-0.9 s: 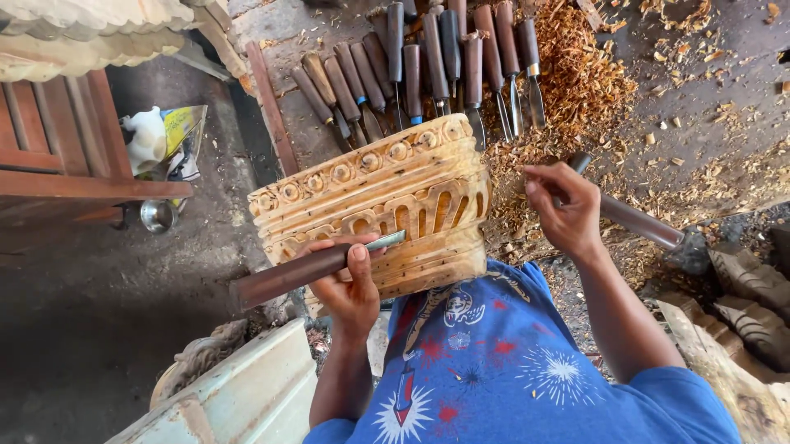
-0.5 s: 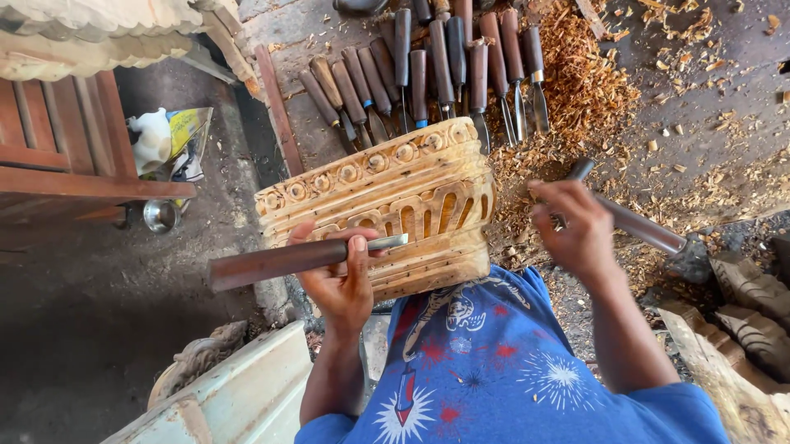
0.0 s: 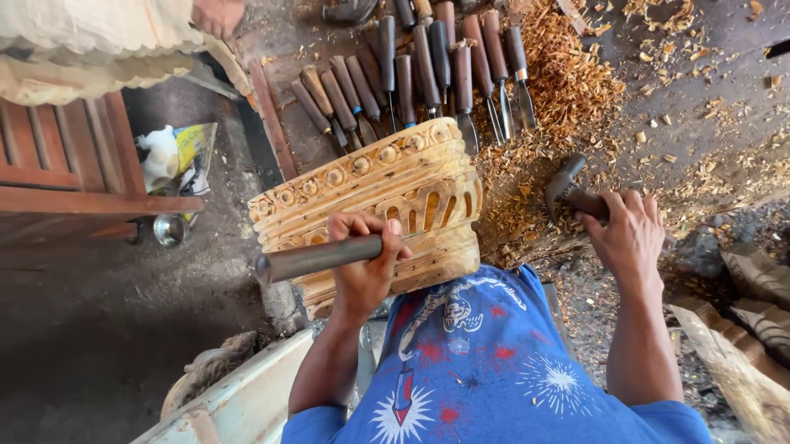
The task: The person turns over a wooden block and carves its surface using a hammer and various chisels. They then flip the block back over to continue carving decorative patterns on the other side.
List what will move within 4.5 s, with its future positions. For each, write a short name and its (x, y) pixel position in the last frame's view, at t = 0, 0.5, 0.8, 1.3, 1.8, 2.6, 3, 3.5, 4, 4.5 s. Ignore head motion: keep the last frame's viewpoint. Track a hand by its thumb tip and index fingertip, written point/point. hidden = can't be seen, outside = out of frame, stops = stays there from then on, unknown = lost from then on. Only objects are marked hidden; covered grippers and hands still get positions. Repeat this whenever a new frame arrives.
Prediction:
chisel with dark wooden handle: (336, 254) (320, 237) (375, 228) (406, 228) (436, 227) (387, 226) (400, 231) (395, 213) (381, 192) (399, 252)
claw hammer: (601, 207) (598, 219) (631, 203) (514, 301) (500, 281) (577, 207) (635, 160) (638, 184) (625, 187) (568, 210)
left hand: (395, 231)/(370, 230) (377, 229)/(363, 221) (427, 230)/(416, 228) (440, 251)/(439, 238) (445, 238)/(439, 242) (441, 231)/(436, 227) (445, 226)/(440, 220) (454, 222)/(439, 218) (453, 223)/(448, 214) (453, 224)/(451, 221)
right hand: (580, 218)/(603, 198) (578, 228)/(598, 217) (596, 208)/(620, 204) (504, 225)/(503, 218) (491, 205)/(507, 192) (570, 170)/(564, 139) (625, 162)/(630, 141) (622, 191)/(618, 171) (574, 175)/(587, 150) (549, 185)/(557, 169)

